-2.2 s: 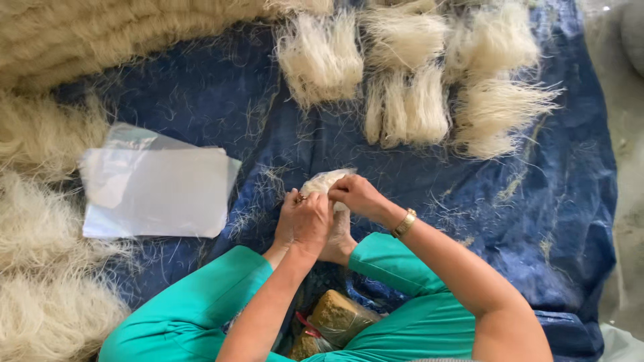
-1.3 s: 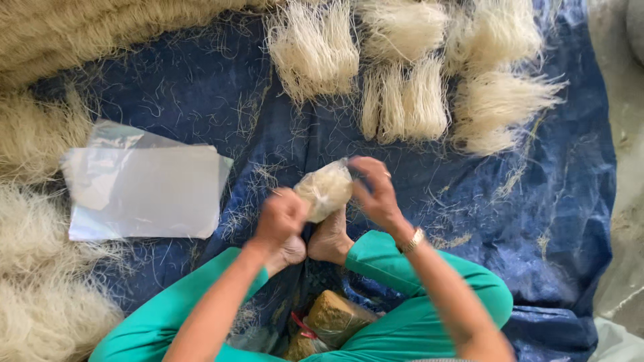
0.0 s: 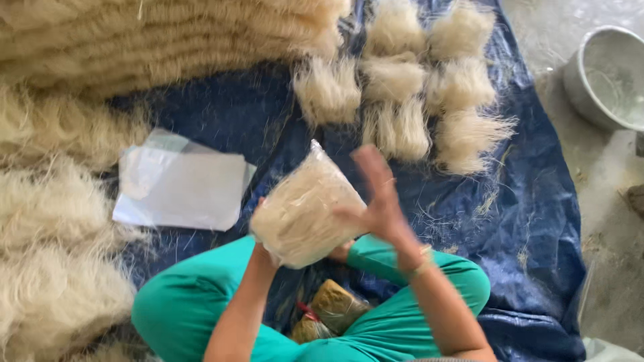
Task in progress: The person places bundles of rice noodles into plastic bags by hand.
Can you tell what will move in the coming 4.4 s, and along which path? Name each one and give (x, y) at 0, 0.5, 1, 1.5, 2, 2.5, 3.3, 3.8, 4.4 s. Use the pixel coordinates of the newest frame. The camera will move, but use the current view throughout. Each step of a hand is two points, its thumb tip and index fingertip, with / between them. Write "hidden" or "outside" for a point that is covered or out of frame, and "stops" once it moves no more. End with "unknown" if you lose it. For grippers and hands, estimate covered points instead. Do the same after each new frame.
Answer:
filled bag of rice noodles: (305, 209) (311, 247) hidden hidden hidden hidden hidden hidden hidden
left hand: (259, 205)/(310, 197) (288, 242)/(293, 236) (205, 214)/(206, 220) (231, 196)/(222, 200) (228, 191)/(226, 198) (217, 189)/(214, 194) (224, 204)/(207, 194) (213, 203)/(207, 200) (231, 202)/(236, 181)
right hand: (333, 220)/(338, 207) (332, 251)/(325, 250) outside (352, 262)/(348, 259) (332, 236)/(327, 234) (215, 186)/(234, 182) (232, 193)/(237, 198) (231, 193)/(229, 192) (260, 198)/(259, 184)

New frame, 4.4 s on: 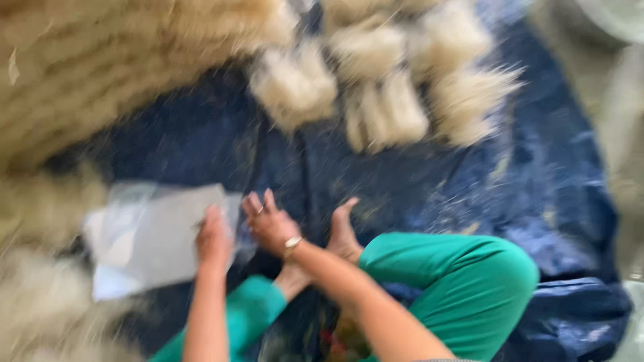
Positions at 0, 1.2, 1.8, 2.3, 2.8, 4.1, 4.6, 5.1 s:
clear plastic bag: (173, 235) (182, 215) (191, 195) (203, 211) (203, 211) (203, 211) (210, 200) (204, 195)
bundle of rice noodles: (384, 113) (384, 113) (384, 113) (393, 104) (383, 148) (298, 220) (292, 239) (292, 231)
left hand: (224, 232)/(224, 208) (247, 225)/(248, 205) (283, 186)/(280, 178) (387, 101)/(352, 122) (388, 157)/(357, 156) (331, 223)/(302, 215) (259, 232)/(240, 230) (256, 218)/(254, 222)
right hand: (254, 225)/(248, 209) (286, 254)/(271, 238) (316, 221)/(301, 209) (413, 81)/(417, 89) (387, 132)/(409, 129) (289, 245)/(276, 197) (293, 275)/(276, 222) (288, 256)/(277, 220)

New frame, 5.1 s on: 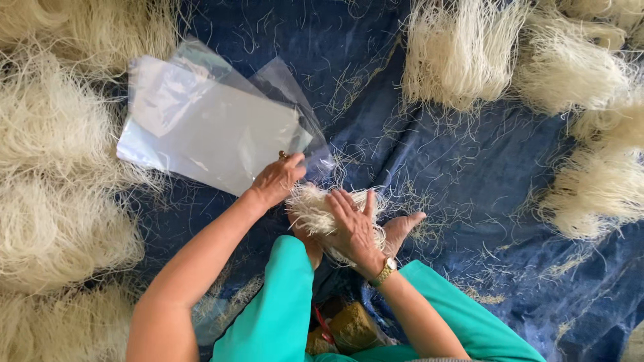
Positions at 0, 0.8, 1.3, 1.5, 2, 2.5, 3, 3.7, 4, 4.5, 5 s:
clear plastic bag: (260, 123) (280, 124) (279, 124) (282, 133) (287, 137) (291, 133) (299, 133) (293, 139) (293, 144) (290, 163) (297, 140)
bundle of rice noodles: (334, 219) (354, 208) (350, 208) (337, 204) (330, 197) (327, 190) (333, 193) (322, 189) (321, 187) (314, 192) (325, 166)
left hand: (302, 180)/(298, 184) (299, 187)/(333, 177) (314, 190)/(319, 185) (307, 207)/(307, 201) (302, 208)/(299, 208) (308, 203)/(310, 204) (326, 217)/(307, 205) (315, 207)/(314, 202) (328, 219)/(331, 214) (321, 236)/(303, 218) (326, 212)/(317, 204)
right hand: (316, 241)/(327, 201) (307, 212)/(322, 177) (314, 200)/(317, 161) (310, 203)/(327, 189) (312, 193)/(332, 178) (322, 181)/(332, 179) (337, 202)/(340, 182) (319, 209)/(344, 174) (315, 204)/(337, 178) (331, 211)/(337, 184) (323, 204)/(328, 181)

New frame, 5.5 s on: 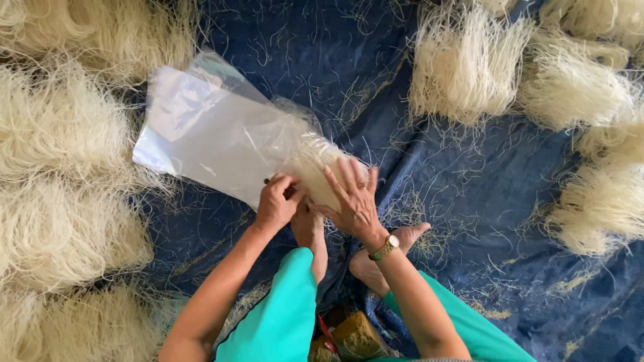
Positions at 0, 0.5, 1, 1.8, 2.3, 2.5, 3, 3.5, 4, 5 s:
clear plastic bag: (297, 151) (296, 144) (298, 144) (295, 146) (315, 141) (317, 142) (353, 190) (384, 197) (391, 190) (377, 197)
bundle of rice noodles: (324, 173) (326, 165) (325, 163) (318, 168) (320, 153) (320, 149) (366, 220) (399, 220) (403, 214) (381, 208)
left hand: (304, 190)/(300, 184) (301, 193)/(303, 178) (334, 205)/(335, 202) (329, 170)/(326, 172) (306, 199)/(311, 194) (312, 189)/(312, 180) (381, 211)/(381, 212) (386, 230)/(381, 217) (395, 213)/(394, 214) (401, 229)/(408, 229)
right hand: (316, 212)/(323, 174) (322, 202)/(317, 179) (321, 201)/(312, 180) (315, 213)/(329, 181) (329, 183)/(356, 164) (327, 180)/(357, 160) (398, 208)/(387, 213) (436, 237)/(416, 252) (396, 254)/(406, 236) (402, 228)/(407, 228)

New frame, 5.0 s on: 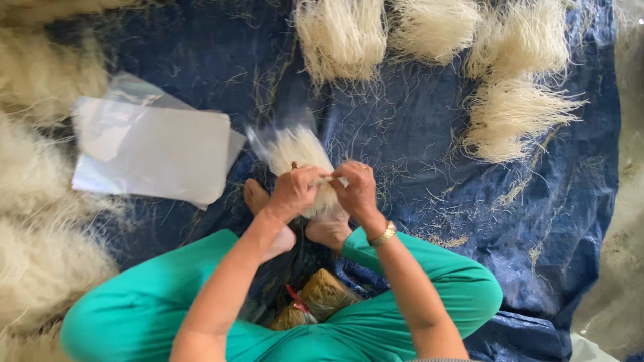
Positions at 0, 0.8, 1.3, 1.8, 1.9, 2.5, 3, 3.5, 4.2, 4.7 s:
clear plastic bag: (296, 161) (307, 207) (304, 183) (302, 203) (299, 213) (305, 173) (302, 184) (306, 196) (301, 184) (303, 192)
bundle of rice noodles: (303, 169) (308, 208) (304, 181) (302, 204) (298, 216) (302, 172) (302, 186) (303, 196) (301, 184) (301, 189)
left hand: (323, 181)/(329, 179) (285, 222)/(275, 218) (270, 173)/(260, 180) (243, 184)/(242, 184) (251, 204)/(251, 199) (270, 172)/(268, 174) (246, 160)/(250, 161) (257, 186)/(264, 170) (253, 185)/(259, 168) (293, 210)/(271, 217)
right hand: (331, 184)/(333, 182) (347, 195)/(356, 205) (349, 175)/(357, 181) (356, 173)/(370, 186) (355, 184)/(369, 204) (328, 177)/(347, 177) (349, 185)/(351, 188) (355, 200)/(359, 203) (354, 194)/(359, 194) (301, 216)/(292, 201)

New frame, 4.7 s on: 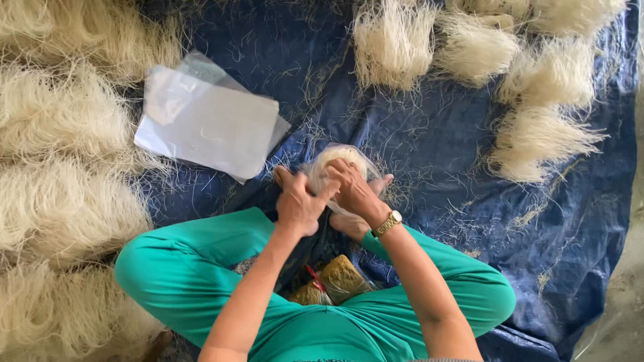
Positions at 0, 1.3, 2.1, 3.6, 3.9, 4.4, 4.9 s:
clear plastic bag: (340, 174) (323, 183) (329, 183) (346, 182) (343, 180) (349, 179) (349, 175)
bundle of rice noodles: (339, 171) (318, 178) (324, 178) (344, 178) (342, 179) (346, 179) (347, 173)
left hand: (332, 185)/(309, 190) (354, 225)/(356, 222) (345, 222)/(349, 218) (347, 217)/(351, 205) (351, 217)/(354, 206) (361, 227)/(365, 218) (358, 216)/(362, 210)
right hand: (332, 198)/(327, 182) (327, 200)/(338, 182) (335, 205)/(331, 193) (348, 240)/(337, 230) (346, 217)/(350, 225) (370, 180)/(375, 200) (343, 222)/(339, 212)

